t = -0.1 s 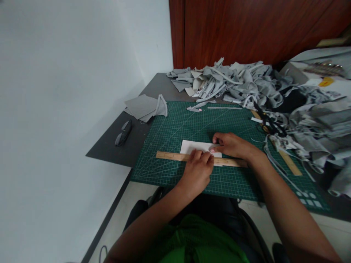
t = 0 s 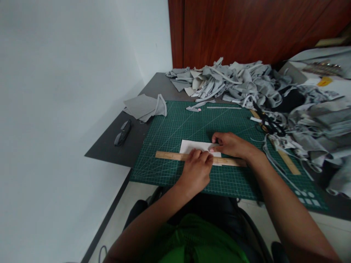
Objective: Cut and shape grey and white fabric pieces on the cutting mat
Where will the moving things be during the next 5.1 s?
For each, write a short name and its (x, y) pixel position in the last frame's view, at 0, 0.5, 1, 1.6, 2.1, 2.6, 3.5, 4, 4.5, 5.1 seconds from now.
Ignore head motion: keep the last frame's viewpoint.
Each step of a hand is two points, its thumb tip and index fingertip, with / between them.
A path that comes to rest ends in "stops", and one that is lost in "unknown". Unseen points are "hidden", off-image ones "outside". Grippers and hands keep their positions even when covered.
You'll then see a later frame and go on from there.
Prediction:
left hand: (206, 166)/(214, 158) (199, 159)/(205, 158) (196, 158)/(206, 159) (204, 161)/(203, 159) (205, 163)/(205, 159) (202, 166)/(205, 161) (193, 155)/(202, 157) (194, 156)/(200, 157) stops

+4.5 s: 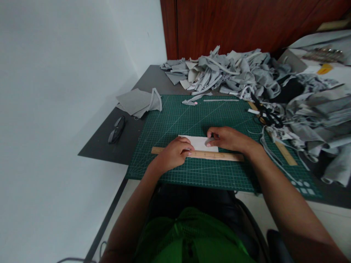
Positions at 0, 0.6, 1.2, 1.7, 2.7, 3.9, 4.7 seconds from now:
small grey marking pen: (211, 140) (211, 140) (210, 139) (211, 140) (211, 150) (212, 149) (210, 141)
left hand: (190, 151)/(195, 153) (191, 152)/(195, 154) (191, 152)/(195, 155) (190, 153)/(194, 156) (197, 157)/(196, 157) (192, 152)/(196, 155) (190, 152)/(195, 154)
right hand: (207, 144)/(209, 141) (207, 144)/(208, 141) (207, 144)/(208, 141) (207, 144)/(208, 141) (207, 157)/(208, 152) (208, 157)/(210, 155) (207, 145)/(204, 140)

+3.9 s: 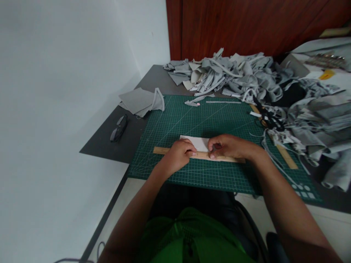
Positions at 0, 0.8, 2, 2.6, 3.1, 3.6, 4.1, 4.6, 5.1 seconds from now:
small grey marking pen: (214, 150) (213, 142) (220, 162) (219, 161) (218, 163) (216, 163) (207, 161) (212, 161) (221, 162)
right hand: (210, 158)/(212, 156) (210, 146)/(206, 141) (222, 165)/(217, 161) (223, 167)/(216, 163) (224, 169)/(216, 165) (221, 167)/(213, 166) (212, 165)/(205, 166) (219, 167)/(209, 166) (229, 168)/(220, 168)

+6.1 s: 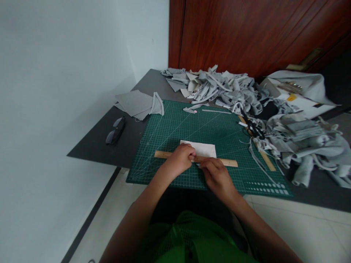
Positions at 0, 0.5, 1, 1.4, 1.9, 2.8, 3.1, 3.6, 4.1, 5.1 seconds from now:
wooden ruler: (196, 159) (195, 158) (197, 158) (196, 159) (196, 160) (197, 160) (197, 156) (190, 154) (198, 152) (186, 151)
small grey marking pen: (200, 165) (244, 140) (227, 158) (227, 159) (227, 161) (229, 164) (225, 164) (218, 163) (213, 166) hidden
left hand: (190, 157)/(194, 161) (200, 158)/(199, 161) (200, 160)/(198, 162) (216, 167)/(201, 159) (219, 171)/(197, 148) (222, 176)/(219, 152) (223, 177)/(227, 159) (209, 158)/(209, 155) (200, 157)/(203, 148) (196, 167)/(191, 143)
right hand: (205, 167)/(200, 169) (243, 137)/(244, 137) (222, 161)/(220, 160) (222, 163)/(220, 163) (222, 164)/(220, 165) (223, 166)/(224, 170) (221, 166)/(220, 169) (208, 165)/(209, 167) (204, 167)/(205, 171) (210, 158)/(205, 152)

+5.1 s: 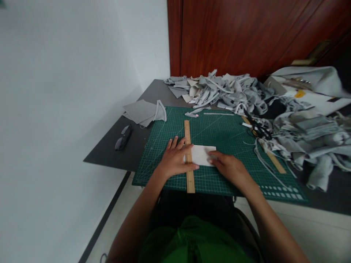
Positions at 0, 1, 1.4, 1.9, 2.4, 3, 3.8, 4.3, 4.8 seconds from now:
left hand: (198, 170)/(193, 146) (179, 157)/(181, 153) (179, 158)/(180, 153) (178, 157)/(180, 153) (178, 157)/(180, 153) (179, 158)/(180, 154) (179, 158)/(181, 154) (178, 150)/(179, 150) (189, 163)/(186, 144)
right hand: (213, 160)/(208, 155) (213, 161)/(208, 156) (213, 161)/(208, 156) (219, 155)/(214, 149) (218, 157)/(213, 150) (219, 157)/(214, 150) (212, 157)/(206, 151) (201, 163)/(193, 156) (200, 162)/(193, 157)

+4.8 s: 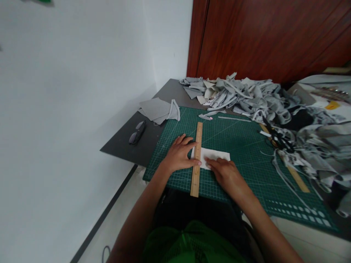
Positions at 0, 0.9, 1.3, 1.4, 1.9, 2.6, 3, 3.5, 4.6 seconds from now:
left hand: (199, 165)/(198, 145) (198, 166)/(198, 143) (191, 157)/(195, 149) (192, 157)/(195, 149) (191, 158)/(194, 149) (199, 164)/(198, 143) (201, 171)/(202, 149) stops

